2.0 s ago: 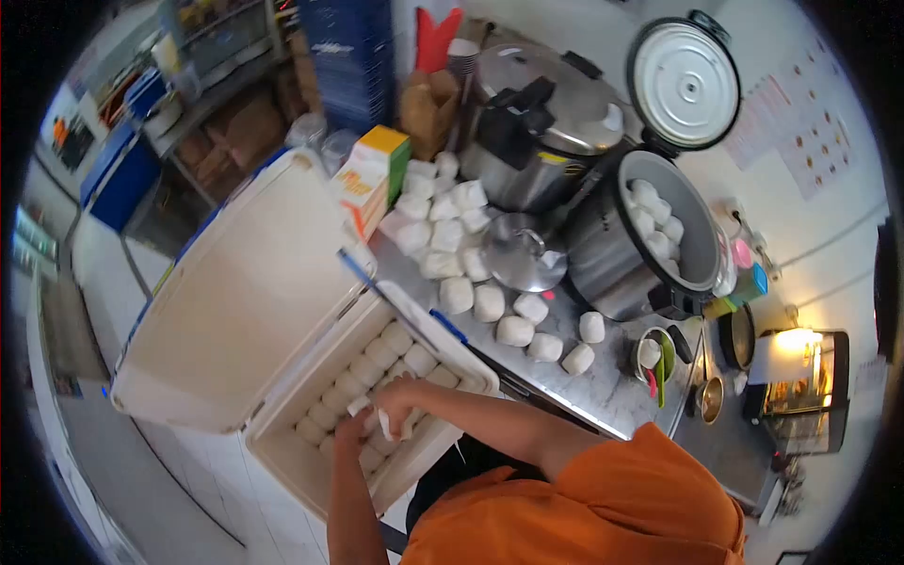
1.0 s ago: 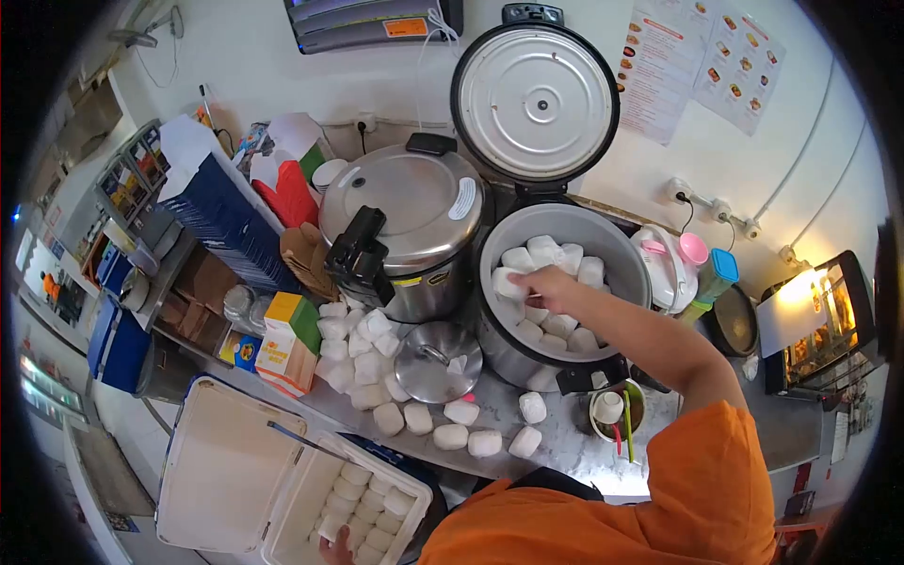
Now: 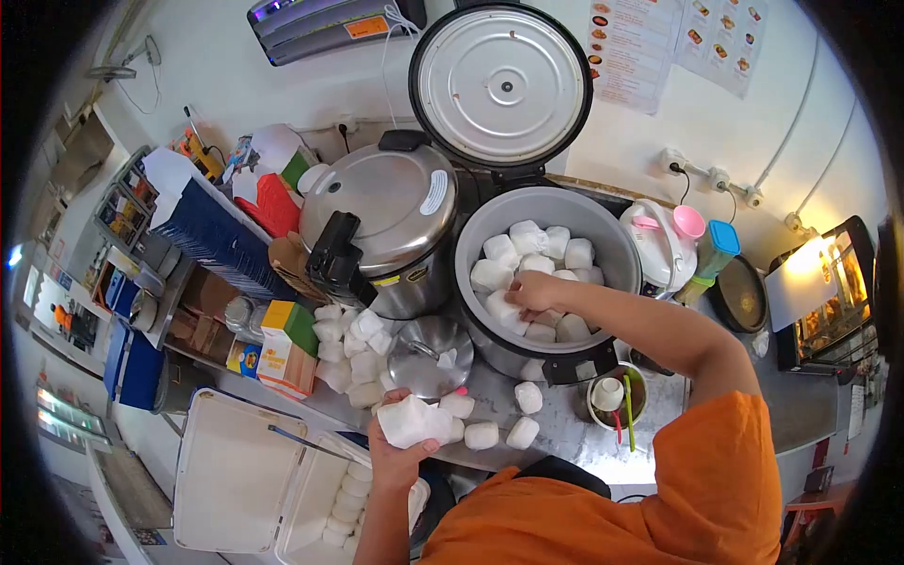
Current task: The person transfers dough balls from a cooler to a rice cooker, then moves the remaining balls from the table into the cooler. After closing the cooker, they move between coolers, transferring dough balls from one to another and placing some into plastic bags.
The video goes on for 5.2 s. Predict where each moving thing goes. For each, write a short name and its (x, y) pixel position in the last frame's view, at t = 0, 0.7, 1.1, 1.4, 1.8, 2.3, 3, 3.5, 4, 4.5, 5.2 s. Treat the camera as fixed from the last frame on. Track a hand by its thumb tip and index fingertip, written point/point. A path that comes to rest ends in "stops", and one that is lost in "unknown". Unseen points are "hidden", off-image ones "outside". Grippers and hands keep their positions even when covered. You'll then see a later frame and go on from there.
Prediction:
white wrapped dough ball: (411, 421) (469, 329) (539, 325) hidden hidden hidden hidden hidden hidden hidden hidden
white wrapped dough ball: hidden hidden hidden hidden hidden (355, 519) (377, 540) (501, 344) (574, 316) (591, 312) (592, 307)
white wrapped dough ball: hidden hidden hidden hidden hidden hidden (365, 548) (334, 534) (367, 475) (401, 422) (591, 273)
left hand: (436, 442)/(409, 398) (489, 365)/(442, 326) (361, 470)/(342, 461) (381, 503)/(372, 499) (408, 498)/(392, 492) (351, 534)/(346, 521) (376, 560)/(361, 548) (340, 541)/(332, 531) (380, 489)/(362, 470) (411, 441)/(389, 415) (458, 402)/(421, 363)
right hand: (507, 300)/(512, 299) (493, 340)/(476, 308) (538, 331)/(539, 316) (526, 306)/(527, 293) (356, 517)/(349, 506) (350, 526)/(356, 519) (385, 550)/(378, 534) (515, 367)/(503, 329) (585, 327)/(570, 316) (599, 308)/(582, 295) (607, 277)/(588, 265)

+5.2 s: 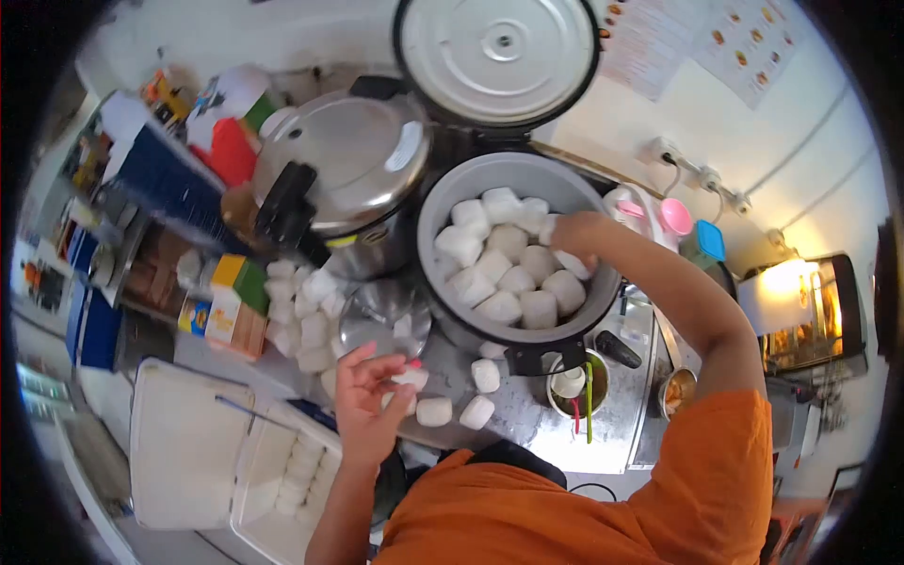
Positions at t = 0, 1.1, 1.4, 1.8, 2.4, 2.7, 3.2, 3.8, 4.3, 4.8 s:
white wrapped dough ball: hidden (331, 450) (334, 445) (349, 468) (325, 472) (506, 241) (505, 266) hidden hidden hidden
white wrapped dough ball: hidden hidden (336, 478) (368, 496) (333, 518) (303, 505) (291, 490) (400, 313) (348, 389) (389, 342)
white wrapped dough ball: hidden hidden hidden hidden hidden hidden hidden (476, 312) (546, 252) (547, 266)
left hand: (411, 392)/(371, 345) (315, 514)/(303, 499) (306, 520)/(295, 514) (335, 531)/(327, 522) (331, 534)/(323, 523) (310, 517)/(303, 507) (300, 515)/(280, 489) (422, 421)/(402, 324) (358, 449)/(343, 375) (403, 408)/(384, 368)
right hand: (584, 262)/(565, 245) (337, 451)/(338, 448) (341, 450)/(336, 440) (349, 483)/(355, 461) (358, 505)/(320, 466) (509, 227)/(503, 222) (506, 267)/(519, 253) (476, 326)/(453, 278) (545, 251)/(549, 236) (461, 361)/(424, 282)

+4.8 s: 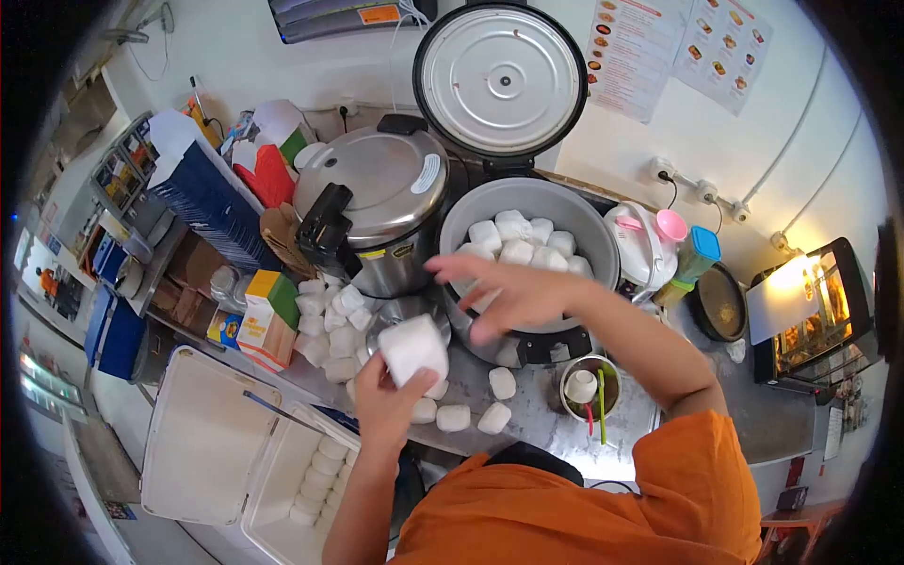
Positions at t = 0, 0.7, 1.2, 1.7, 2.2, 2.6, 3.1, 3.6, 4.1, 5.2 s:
white wrapped dough ball: (412, 350) (507, 286) (573, 239) stops
white wrapped dough ball: hidden hidden hidden hidden (328, 449) (321, 461) (323, 469) (319, 456) (545, 220) (539, 219)
white wrapped dough ball: hidden hidden hidden hidden (320, 464) (313, 476) (313, 494) (310, 473) (308, 474) (403, 393)
left hand: (426, 377)/(410, 345) (385, 423)/(388, 395) (378, 459)/(369, 439) (355, 461)/(348, 447) (324, 500)/(327, 502) (308, 473)/(318, 472) (309, 494)/(329, 493) (309, 472)/(323, 478) (304, 478)/(311, 478) (381, 409)/(391, 388)
right hand: (475, 326)/(445, 266) (558, 245)/(558, 235) (542, 284)/(541, 250) (535, 293)/(532, 238) (332, 424)/(323, 405) (312, 462)/(323, 465) (313, 463)/(327, 466) (321, 450)/(323, 435) (537, 214)/(546, 217) (468, 262)/(476, 247)

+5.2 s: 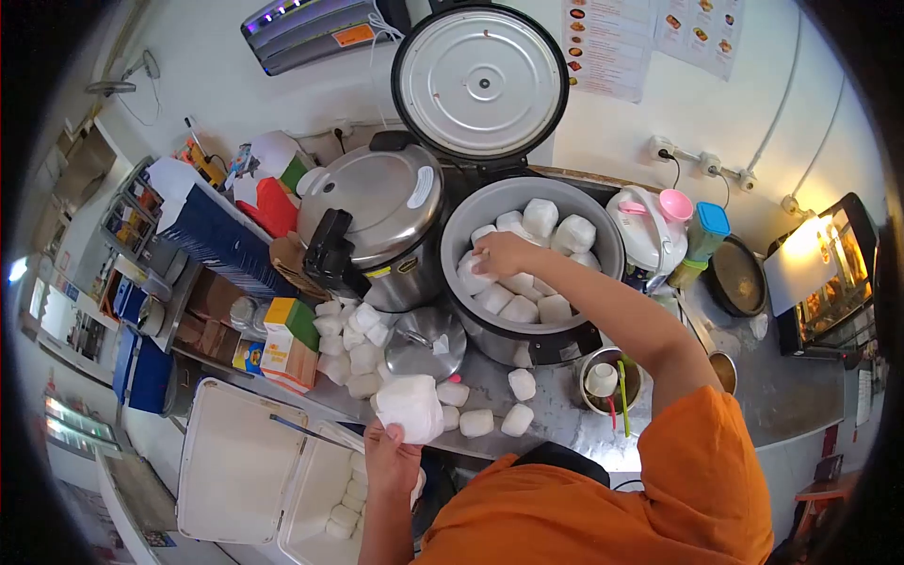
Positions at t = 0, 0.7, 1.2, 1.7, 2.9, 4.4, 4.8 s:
white wrapped dough ball: (408, 407) (469, 307) (509, 289) hidden hidden hidden hidden
white wrapped dough ball: (446, 418) (446, 418) (446, 418) (446, 418) (478, 420) (541, 300) hidden
white wrapped dough ball: (521, 384) (521, 384) (521, 384) (521, 384) (521, 384) (588, 268) hidden
white wrapped dough ball: (415, 402) (415, 402) (415, 402) (415, 402) (415, 402) (415, 402) (445, 419)
left hand: (390, 423)/(401, 401) (417, 402)/(410, 373) (359, 482)/(359, 483) (393, 485)/(383, 482) (489, 430)/(493, 407) (555, 300)/(550, 283) (448, 430)/(437, 409)
right hand: (471, 269)/(478, 253) (475, 309)/(464, 279) (511, 287)/(506, 276) (474, 440)/(474, 423) (541, 297)/(545, 267) (590, 270)/(579, 249) (527, 301)/(515, 289)

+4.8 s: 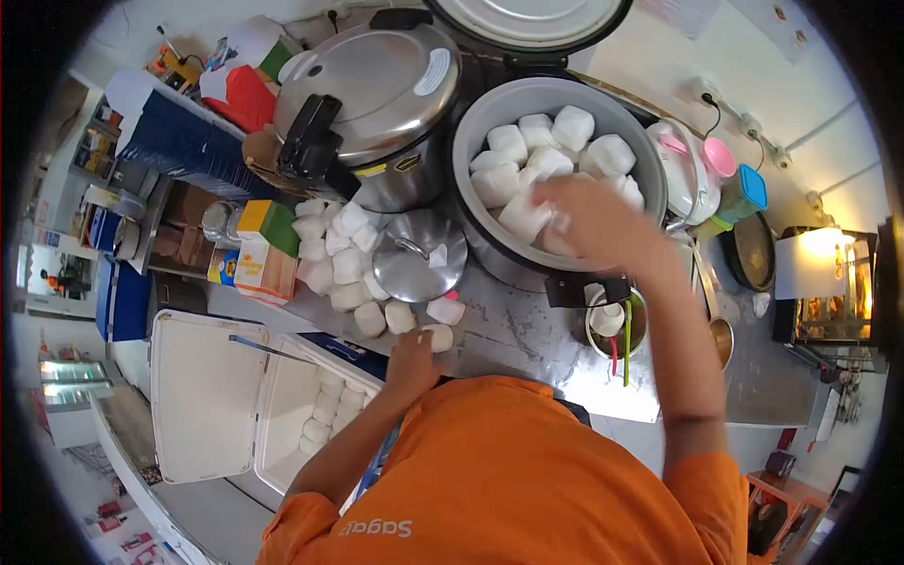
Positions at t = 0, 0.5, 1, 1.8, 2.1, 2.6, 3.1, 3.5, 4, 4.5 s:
white wrapped dough ball: (435, 338) (478, 358) (587, 153) hidden hidden hidden hidden hidden hidden hidden
white wrapped dough ball: (445, 309) (445, 309) (446, 310) (457, 334) (551, 175) hidden hidden hidden hidden hidden
white wrapped dough ball: (370, 319) (370, 319) (370, 319) (370, 319) (370, 319) (370, 319) (367, 316) (365, 313) (392, 286) (529, 171)
white wrapped dough ball: (400, 316) (400, 316) (400, 316) (400, 316) (399, 314) (404, 324) (522, 157) (539, 179) hidden hidden
left hand: (440, 358)/(429, 332) (487, 374)/(470, 332) (454, 299)/(427, 306) (464, 347)/(458, 335) (418, 320)/(384, 298) (427, 335)/(387, 312) (434, 316)/(367, 279) (388, 317)/(349, 310) (426, 297)/(368, 273) (347, 290)/(317, 283)
right hand: (561, 232)/(547, 214) (478, 362)/(486, 334) (587, 154)/(602, 132) (468, 378)/(444, 331) (553, 197)/(557, 163) (536, 235)/(546, 211) (527, 170)/(537, 132) (534, 150)/(523, 136) (414, 293)/(415, 223) (531, 181)/(518, 159)

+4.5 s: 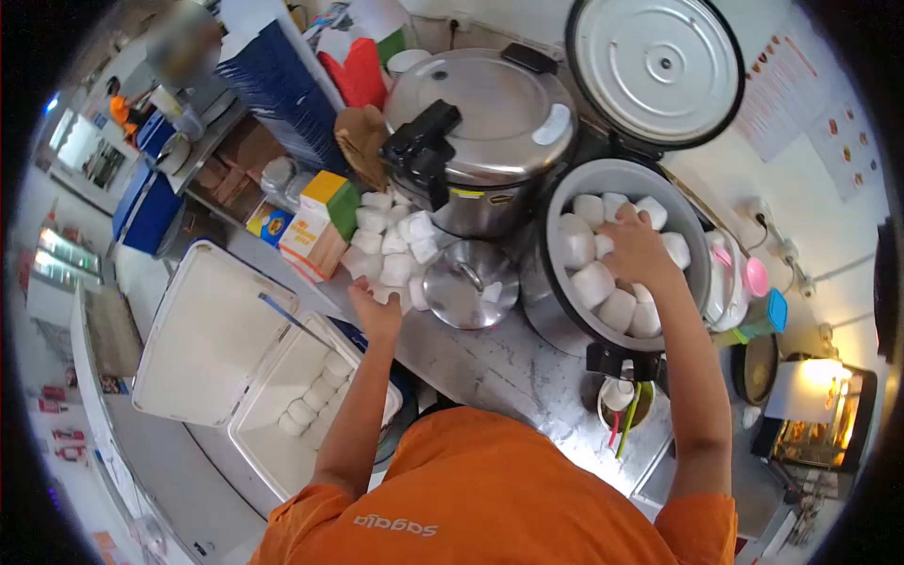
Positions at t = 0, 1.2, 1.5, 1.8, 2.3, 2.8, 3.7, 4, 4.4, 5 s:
white wrapped dough ball: (384, 294) (588, 199) (582, 214) (580, 214) (580, 210) hidden hidden hidden hidden hidden
white wrapped dough ball: hidden (398, 268) (392, 272) (393, 272) (388, 257) (583, 174) (598, 199) stops
white wrapped dough ball: hidden hidden hidden hidden hidden hidden (358, 262) (454, 251) (633, 178) (628, 193)
left hand: (397, 294)/(370, 277) (416, 282)/(389, 254) (396, 290)/(376, 265) (395, 289)/(380, 263) (403, 266)/(382, 249) (420, 228)/(424, 212) (376, 270)/(349, 259) (460, 271)/(448, 238) (428, 261)/(416, 235) (390, 247)/(375, 239)
right hand: (608, 257)/(602, 234) (593, 195)/(596, 178) (592, 211)/(580, 196) (586, 203)/(581, 202) (599, 198)/(602, 190) (573, 186)/(593, 152) (601, 195)/(617, 178) (496, 287)/(484, 234) (626, 183)/(639, 169) (638, 183)/(641, 186)

